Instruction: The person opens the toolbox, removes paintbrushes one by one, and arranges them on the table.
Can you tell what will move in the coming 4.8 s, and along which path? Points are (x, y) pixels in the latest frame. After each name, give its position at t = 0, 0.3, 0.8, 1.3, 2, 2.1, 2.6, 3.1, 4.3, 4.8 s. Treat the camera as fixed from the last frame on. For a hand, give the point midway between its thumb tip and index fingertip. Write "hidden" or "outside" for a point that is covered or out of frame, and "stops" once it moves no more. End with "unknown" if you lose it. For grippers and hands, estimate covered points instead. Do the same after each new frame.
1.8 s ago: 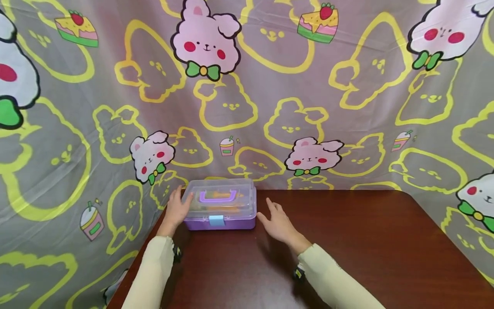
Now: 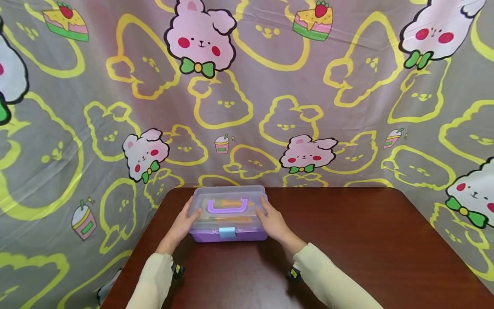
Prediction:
purple toolbox with clear lid: (228, 215) (233, 221) (240, 231) (243, 237) stops
left hand: (196, 204) (200, 210) (205, 219) (208, 226) stops
right hand: (258, 202) (264, 209) (273, 222) (277, 230) (261, 275) (258, 279) (250, 268) (247, 267) (246, 277) (257, 280)

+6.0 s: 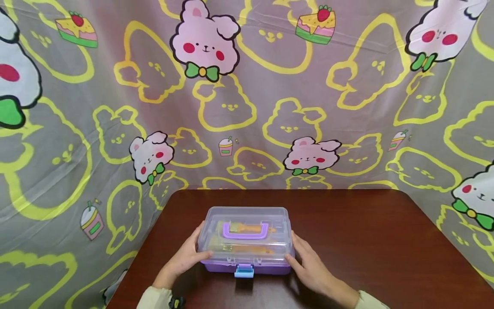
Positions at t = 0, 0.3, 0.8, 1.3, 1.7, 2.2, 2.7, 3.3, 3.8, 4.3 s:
left hand: (209, 236) (208, 233) (212, 240) (215, 248) stops
right hand: (288, 244) (287, 247) (287, 239) (287, 209) (288, 187) (288, 187) (287, 203) (285, 207) (287, 213) (268, 225)

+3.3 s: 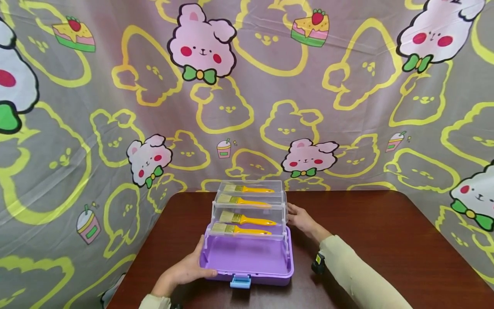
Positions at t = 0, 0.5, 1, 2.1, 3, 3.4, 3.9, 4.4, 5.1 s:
yellow-handled paintbrush: (241, 230) (241, 230) (241, 230) (234, 231) (247, 224) (273, 214) (318, 206) (335, 216) (331, 229)
right hand: (284, 209) (285, 215) (266, 227) (255, 231) (261, 223) (286, 216) (332, 211) (348, 221) (339, 236)

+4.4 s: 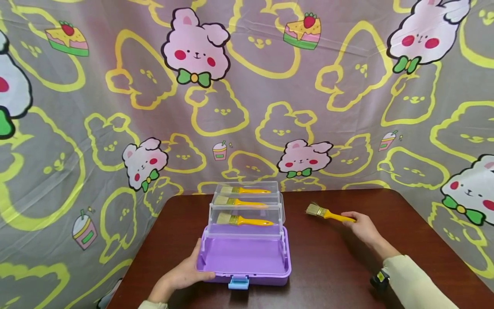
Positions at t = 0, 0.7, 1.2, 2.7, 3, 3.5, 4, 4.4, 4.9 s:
yellow-handled paintbrush: (330, 215) (327, 227) (319, 230) stops
right hand: (343, 219) (335, 235) (323, 240) (267, 220) (262, 221) (261, 225) (257, 220) (251, 217) (257, 213)

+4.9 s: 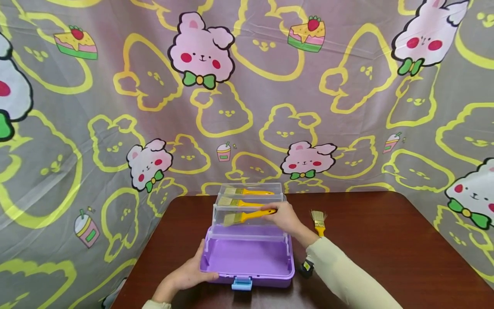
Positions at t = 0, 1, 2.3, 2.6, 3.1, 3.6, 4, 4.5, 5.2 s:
yellow-handled paintbrush: (250, 215) (316, 201) (359, 224) (355, 230) (346, 232) (343, 233) (343, 233) (337, 227) (337, 227)
right hand: (260, 214) (333, 203) (372, 230) (363, 237) (350, 242) (347, 245) (349, 246) (333, 227) (280, 202)

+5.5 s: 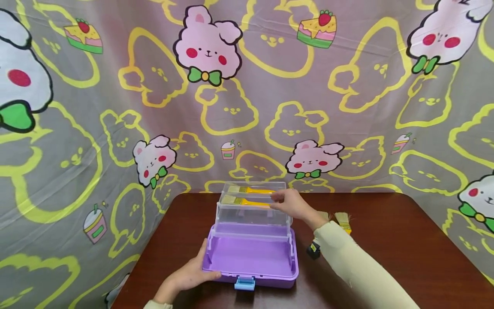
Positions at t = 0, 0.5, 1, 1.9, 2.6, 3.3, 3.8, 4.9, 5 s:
yellow-handled paintbrush: (248, 202) (247, 201) (248, 200) (260, 195) (316, 194) (379, 217) hidden (368, 235) (368, 235)
right hand: (270, 202) (264, 205) (263, 201) (270, 195) (331, 195) (399, 222) unknown

